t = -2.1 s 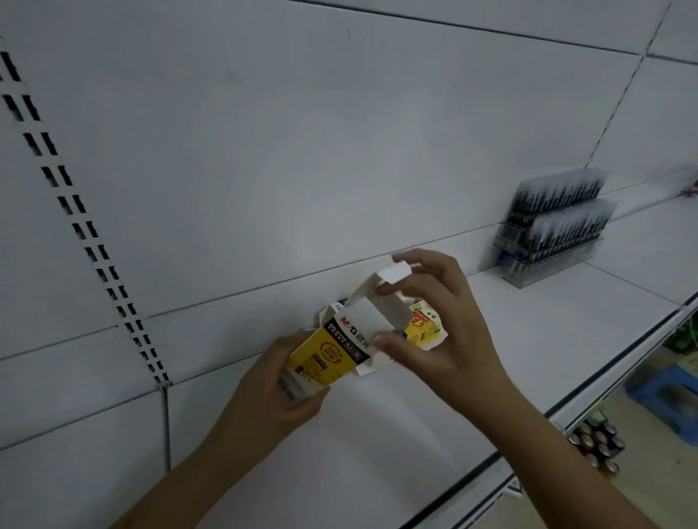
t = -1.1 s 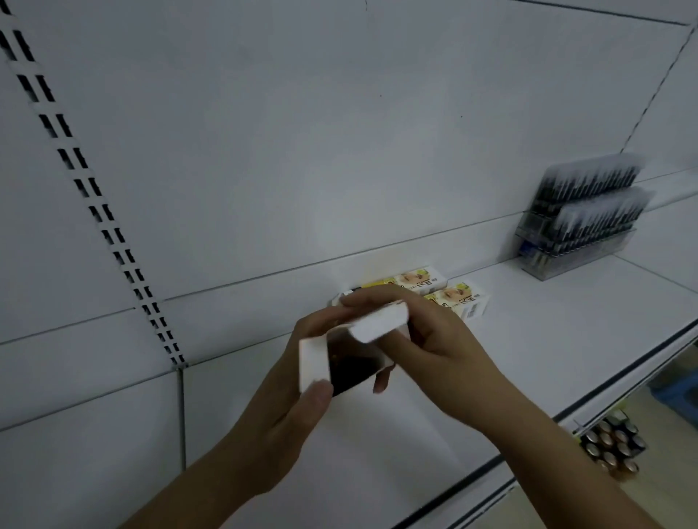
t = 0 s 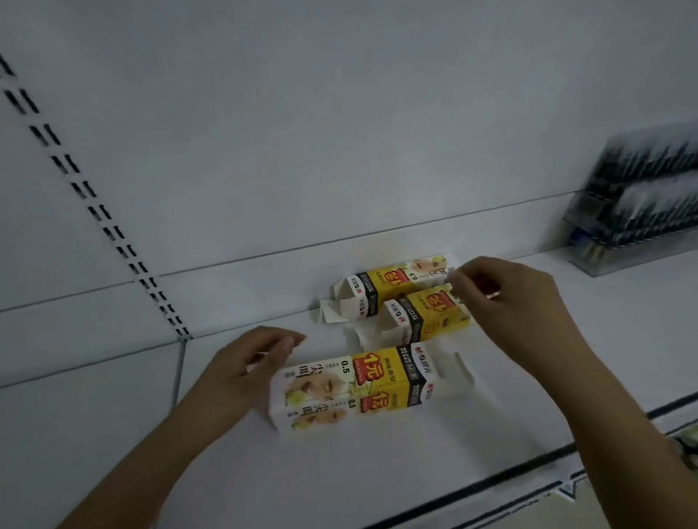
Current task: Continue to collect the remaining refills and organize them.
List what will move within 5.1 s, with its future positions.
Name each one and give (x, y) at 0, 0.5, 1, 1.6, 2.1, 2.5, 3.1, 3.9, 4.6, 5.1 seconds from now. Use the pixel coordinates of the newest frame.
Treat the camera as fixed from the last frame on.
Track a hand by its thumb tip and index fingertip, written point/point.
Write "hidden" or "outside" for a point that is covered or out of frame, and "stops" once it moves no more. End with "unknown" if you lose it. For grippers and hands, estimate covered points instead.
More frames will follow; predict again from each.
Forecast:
left hand: (288, 342)/(305, 339) outside outside outside outside outside outside outside outside outside
right hand: (451, 271)/(451, 289) outside outside outside outside outside outside outside outside outside

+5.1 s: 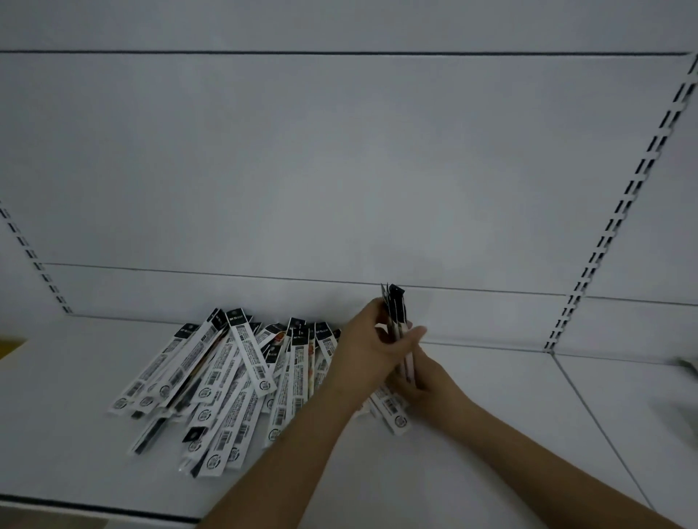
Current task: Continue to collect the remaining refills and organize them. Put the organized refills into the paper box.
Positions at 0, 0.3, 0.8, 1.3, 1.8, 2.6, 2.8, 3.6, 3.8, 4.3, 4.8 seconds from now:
bunch of packaged pen refills: (399, 336) (406, 348) (420, 351) (562, 378) outside hidden outside outside outside outside outside
left hand: (425, 328)/(409, 308) (426, 338)/(425, 321) (435, 338)/(441, 328) (586, 372)/(580, 366) outside outside outside outside outside outside outside
right hand: (382, 366)/(378, 338) (398, 382)/(396, 343) (401, 372)/(409, 377) (541, 416)/(568, 436) outside outside outside outside outside outside outside

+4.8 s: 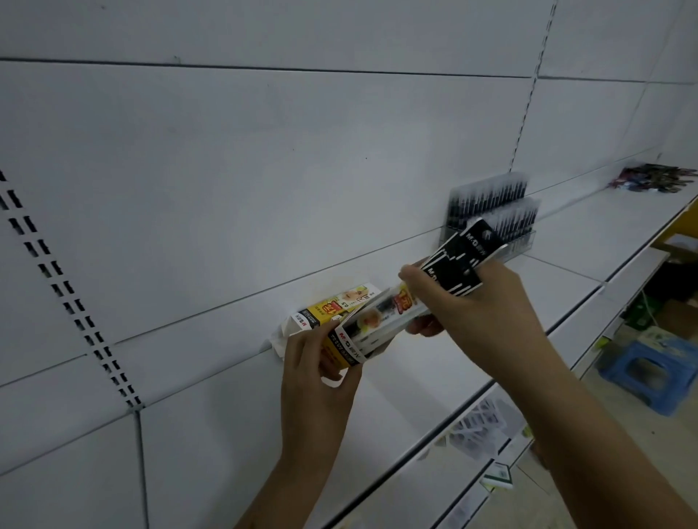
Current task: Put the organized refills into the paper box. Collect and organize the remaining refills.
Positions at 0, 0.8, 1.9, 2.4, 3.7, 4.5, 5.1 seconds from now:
yellow and white paper box: (340, 349) (338, 350) (343, 350) (351, 354) (348, 389) hidden hidden
bunch of packaged pen refills: (406, 297) (370, 321) (353, 336) (363, 346) hidden hidden hidden
left hand: (365, 363)/(337, 323) (365, 363)/(331, 325) (364, 367)/(332, 329) (367, 376)/(340, 333) (349, 401)/(331, 364) outside outside
right hand: (407, 265)/(411, 286) (380, 297)/(380, 300) (359, 324)/(360, 325) (368, 336)/(356, 342) (425, 329)/(421, 341) outside outside

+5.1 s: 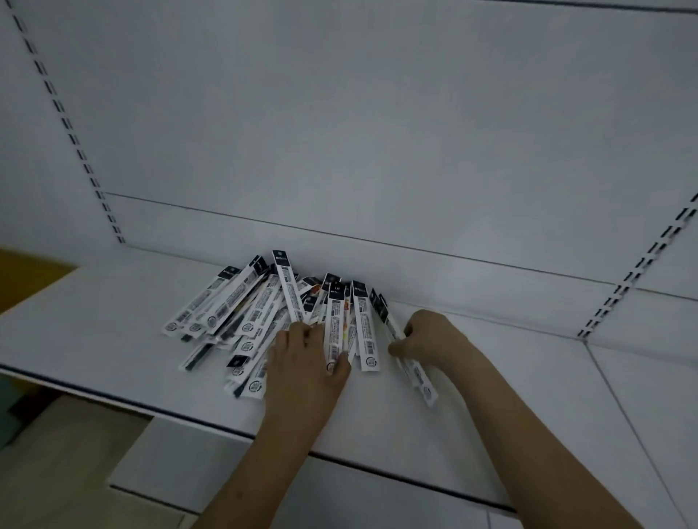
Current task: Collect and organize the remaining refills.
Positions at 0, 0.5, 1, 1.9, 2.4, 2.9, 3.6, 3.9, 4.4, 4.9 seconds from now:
bunch of packaged pen refills: (404, 347) (380, 298) (393, 311) (387, 316) (392, 290) (455, 249) (395, 314) (392, 320) (399, 329) (398, 327)
left hand: (339, 353)/(320, 335) (341, 352)/(323, 333) (330, 354)/(318, 331) (324, 349)/(327, 335) (375, 342)/(358, 308) (366, 339)/(370, 323) (414, 310)/(401, 311) (404, 305)/(384, 322) (394, 311)/(384, 321) (400, 310)/(413, 304)
right hand: (390, 348)/(415, 341) (351, 314)/(380, 319) (378, 309)/(386, 318) (361, 301)/(371, 334) (359, 291)/(364, 297) (414, 256)/(412, 243) (369, 348)/(372, 321) (392, 343)/(396, 337) (408, 326)/(401, 345) (439, 331)/(445, 338)

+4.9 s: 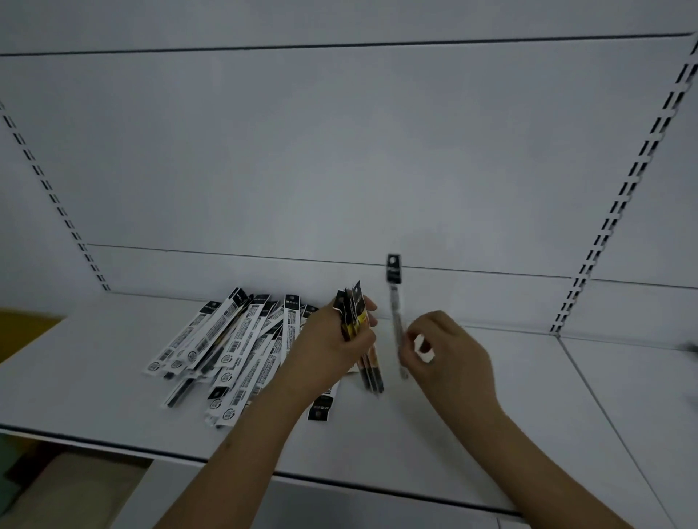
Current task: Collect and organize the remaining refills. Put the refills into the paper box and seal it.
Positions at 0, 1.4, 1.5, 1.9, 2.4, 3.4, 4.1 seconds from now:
bunch of packaged pen refills: (361, 340) (374, 346) (378, 350) (387, 354) (386, 341) outside hidden
left hand: (365, 325)/(376, 317) (398, 344)/(390, 326) (401, 346)/(392, 324) (405, 353)/(393, 331) (400, 335)/(396, 323) outside outside
right hand: (405, 340)/(410, 347) (352, 393)/(359, 360) (356, 395)/(362, 363) (363, 386)/(381, 385) (367, 374)/(386, 364) outside outside

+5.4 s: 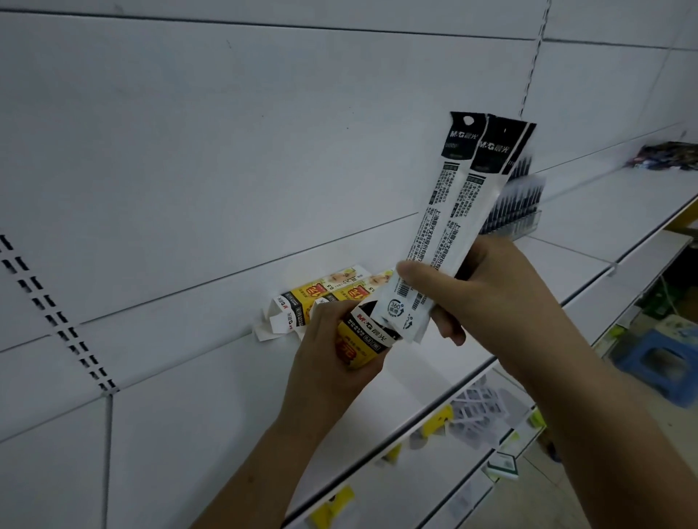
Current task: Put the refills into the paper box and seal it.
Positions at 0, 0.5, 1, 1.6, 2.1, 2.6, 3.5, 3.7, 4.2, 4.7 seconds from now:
yellow and white paper box: (358, 341) (359, 342) (366, 340) (370, 342) (363, 331) (341, 327) (335, 324) (331, 324) stops
bunch of packaged pen refills: (453, 227) (434, 223) (427, 220) (414, 227) (402, 232) (406, 234) (368, 237) (357, 248) (357, 238) (351, 253)
left hand: (392, 347)/(363, 302) (390, 347)/(361, 302) (392, 351)/(368, 304) (392, 351)/(370, 308) (388, 342)/(363, 304) (368, 332)/(338, 297) (365, 329)/(334, 292) (360, 328)/(329, 291) stops
right hand: (405, 259)/(406, 276) (392, 257)/(393, 266) (389, 250)/(393, 254) (381, 278)/(390, 261) (372, 277)/(377, 261) (359, 268)/(360, 260) (358, 190)/(373, 208) (339, 217)/(358, 220) (321, 249)/(343, 244) (339, 261)/(348, 268)

